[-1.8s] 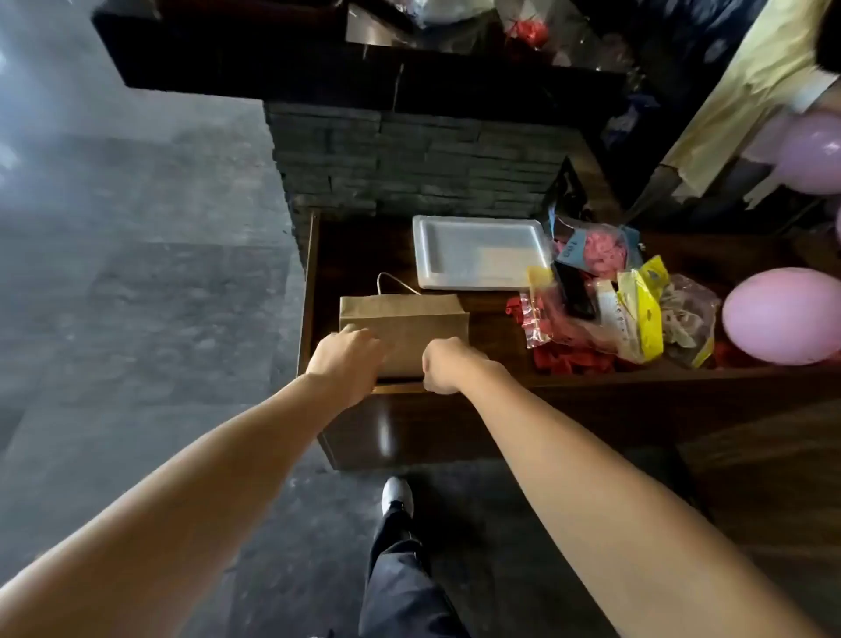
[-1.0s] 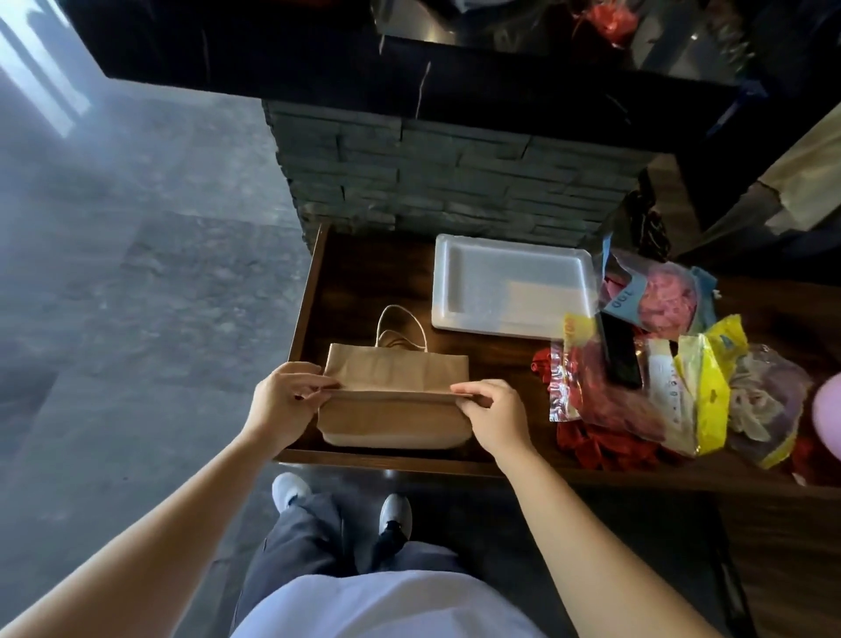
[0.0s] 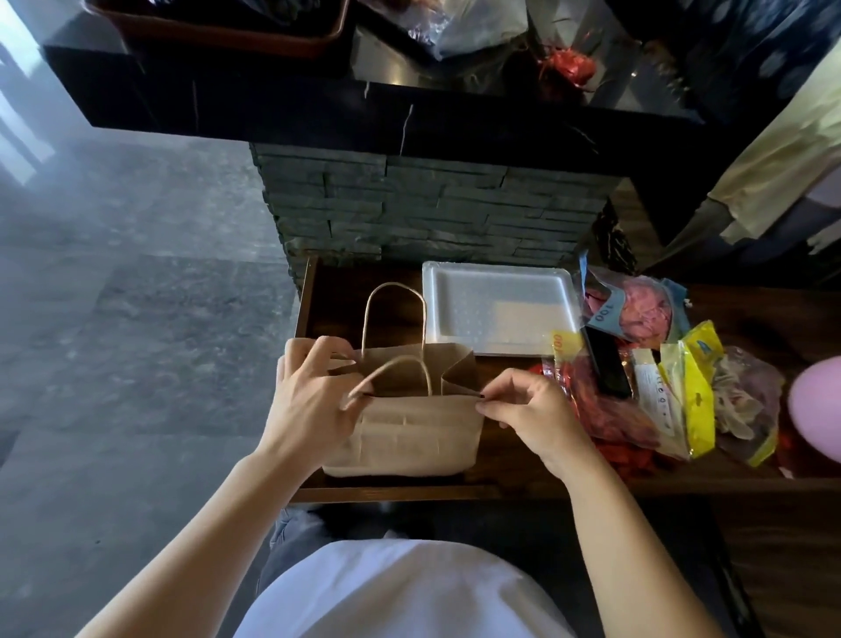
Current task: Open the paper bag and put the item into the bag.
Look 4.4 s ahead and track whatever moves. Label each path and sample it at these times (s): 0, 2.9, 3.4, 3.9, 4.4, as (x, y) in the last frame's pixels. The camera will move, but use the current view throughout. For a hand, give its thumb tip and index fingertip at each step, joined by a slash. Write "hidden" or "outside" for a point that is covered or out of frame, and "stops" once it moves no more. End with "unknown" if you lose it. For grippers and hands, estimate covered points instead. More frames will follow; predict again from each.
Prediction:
brown paper bag: (402, 414) (399, 432) (408, 430) (417, 427) (415, 427)
small red carton: hidden (402, 424) (407, 420) (411, 414) (416, 409)
left hand: (370, 399)/(369, 392) (364, 401)/(356, 408) unknown
right hand: (475, 404)/(477, 398) (405, 433)/(408, 425) unknown

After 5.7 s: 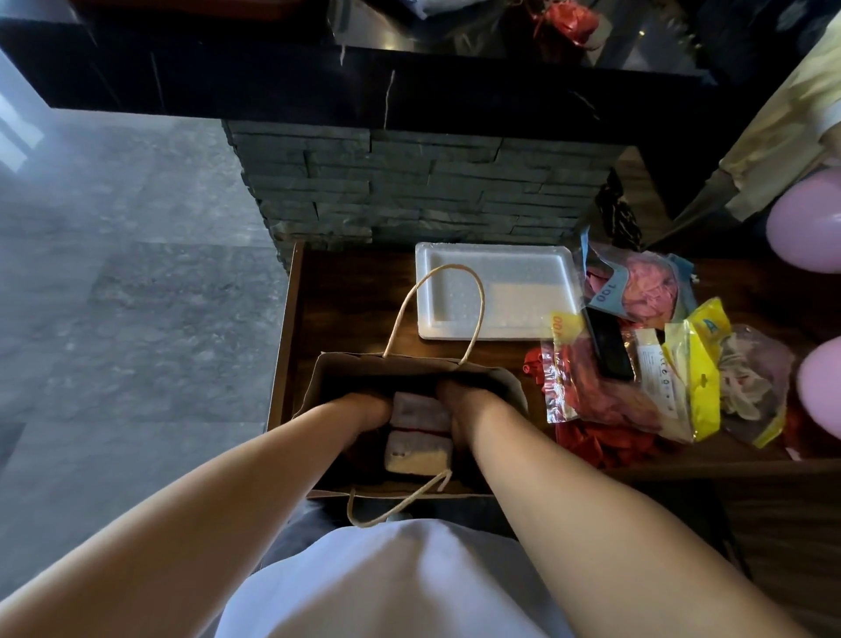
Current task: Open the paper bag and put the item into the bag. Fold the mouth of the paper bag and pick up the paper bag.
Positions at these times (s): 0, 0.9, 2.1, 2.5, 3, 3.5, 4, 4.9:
brown paper bag: (410, 426) (397, 403) (394, 415) (395, 428) (391, 438) (394, 427) (400, 418) (397, 404)
small red carton: (420, 413) (416, 392) hidden hidden hidden hidden hidden hidden
small tan carton: (418, 453) (420, 424) hidden hidden hidden hidden hidden hidden
left hand: (406, 400)/(405, 411) (284, 344)/(306, 333) (322, 404)/(324, 361) (331, 378)/(337, 410) (339, 422)/(349, 410) (342, 430)/(352, 427) (392, 418)/(399, 405) (323, 418)/(340, 397)
right hand: (429, 380)/(422, 392) (533, 370)/(501, 360) (452, 416)/(458, 368) (462, 394)/(464, 396) (457, 421)/(457, 406) (444, 433)/(443, 429) (449, 407)/(436, 401) (457, 410)/(448, 396)

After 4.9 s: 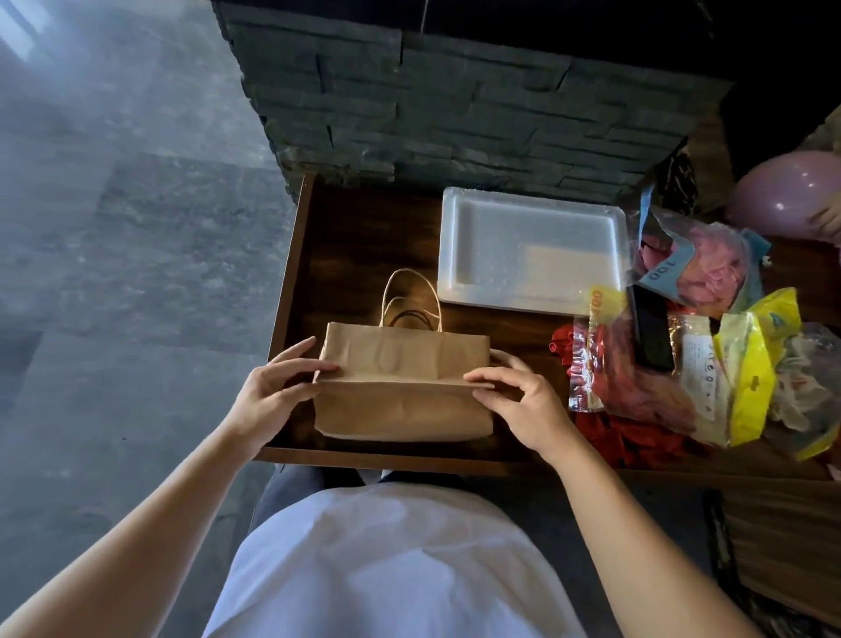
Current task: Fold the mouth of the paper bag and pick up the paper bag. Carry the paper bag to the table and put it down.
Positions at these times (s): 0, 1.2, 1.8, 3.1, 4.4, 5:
brown paper bag: (405, 383) (394, 378) outside hidden hidden hidden
left hand: (321, 387)/(341, 369) (308, 385)/(334, 346) outside unknown
right hand: (472, 394)/(463, 379) (472, 382)/(458, 347) outside unknown

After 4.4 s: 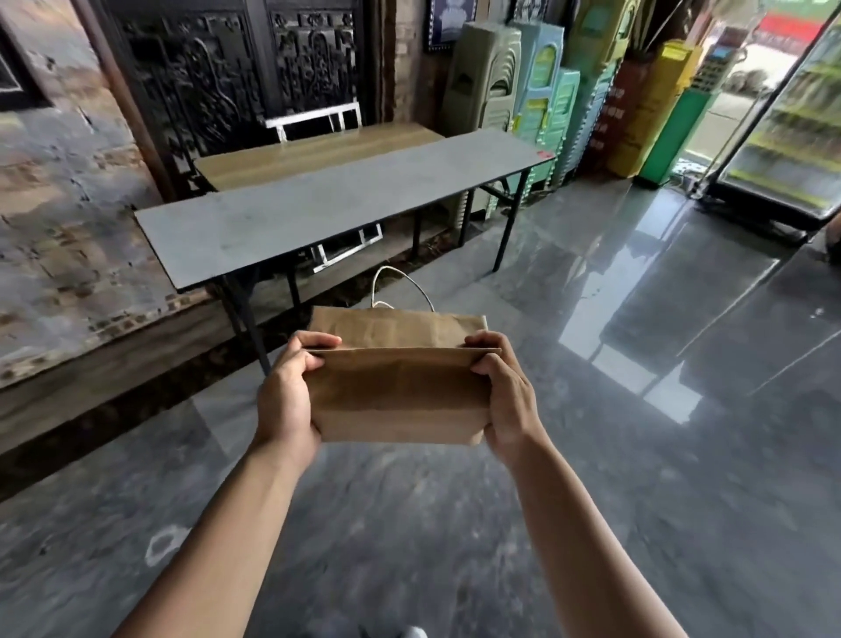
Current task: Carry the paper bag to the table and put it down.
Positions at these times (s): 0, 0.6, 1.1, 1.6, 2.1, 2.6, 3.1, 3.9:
brown paper bag: (398, 376) (357, 168) (351, 133) (376, 104) (374, 103) (364, 105) (363, 139) (366, 162)
left hand: (318, 363)/(337, 346) (311, 164)/(324, 153) (317, 134)/(323, 122) (351, 107)/(353, 96) (351, 103)/(351, 95) (340, 104)/(340, 97) (344, 143)/(345, 138) (356, 163)/(354, 164)
right hand: (473, 370)/(462, 349) (396, 163)/(389, 152) (380, 126)/(373, 120) (397, 95)/(389, 93) (391, 95)/(384, 94) (382, 98)/(375, 95) (375, 136)/(373, 129) (374, 156)/(374, 158)

